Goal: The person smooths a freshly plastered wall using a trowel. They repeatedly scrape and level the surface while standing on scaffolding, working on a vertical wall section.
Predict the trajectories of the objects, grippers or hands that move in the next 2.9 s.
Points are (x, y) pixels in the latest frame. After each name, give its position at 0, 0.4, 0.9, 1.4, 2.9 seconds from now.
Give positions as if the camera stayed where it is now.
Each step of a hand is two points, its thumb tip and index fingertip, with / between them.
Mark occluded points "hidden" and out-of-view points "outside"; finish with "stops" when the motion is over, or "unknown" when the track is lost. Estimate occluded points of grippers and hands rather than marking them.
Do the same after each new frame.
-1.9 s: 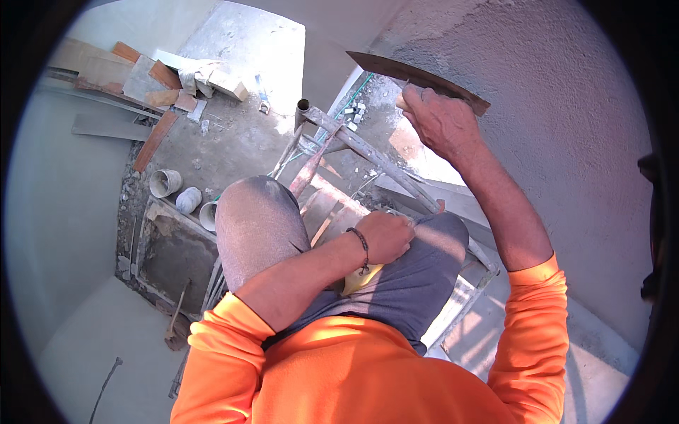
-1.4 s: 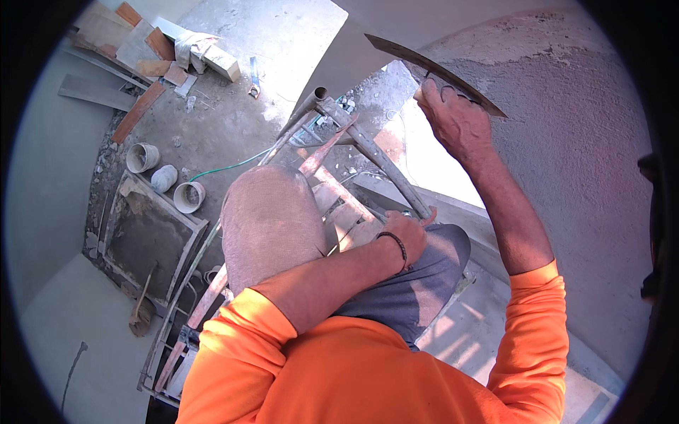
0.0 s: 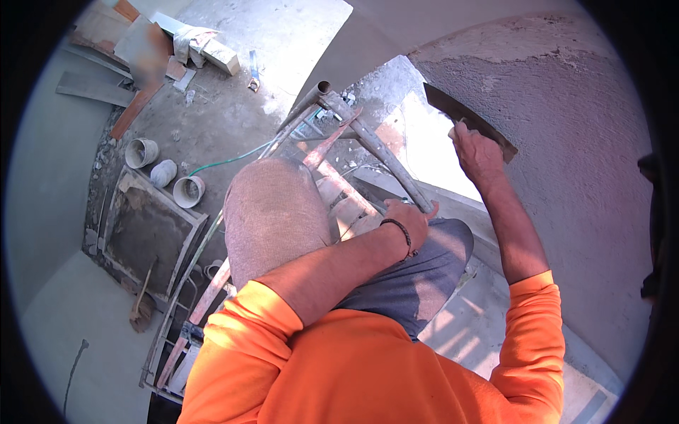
steel plastering trowel with pale handle: (468, 122) (477, 143) (488, 145) (494, 159) (486, 183)
left hand: (415, 232)/(423, 213) (414, 228)/(410, 226) (410, 228)/(406, 225) (406, 232)/(402, 225) (399, 230)/(400, 222)
right hand: (455, 134)/(463, 128) (467, 157)/(473, 151) (475, 169)/(483, 161) (483, 188)/(490, 181) (481, 199)/(483, 195)

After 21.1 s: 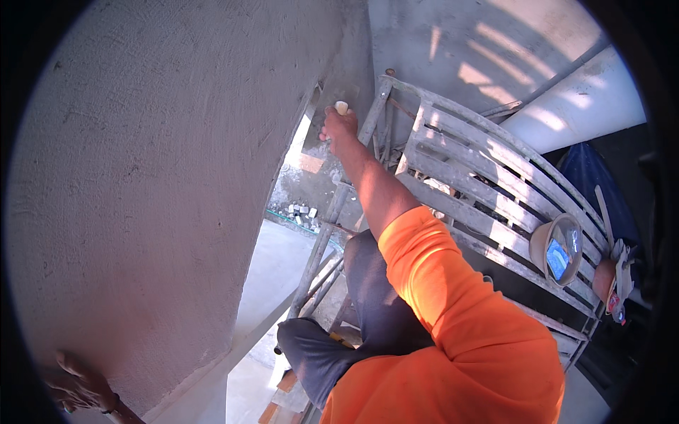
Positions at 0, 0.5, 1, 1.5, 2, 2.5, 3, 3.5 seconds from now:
steel plastering trowel with pale handle: (337, 108) (333, 107) (312, 88) (333, 81) (283, 169) (282, 161) (238, 96) (127, 134)
right hand: (330, 106)/(338, 109) (325, 104)/(331, 106) (328, 76)/(322, 85) (348, 63)/(339, 75) (304, 145)/(295, 158) (296, 140)/(292, 155) (250, 80)/(259, 91) (142, 153)/(160, 130)

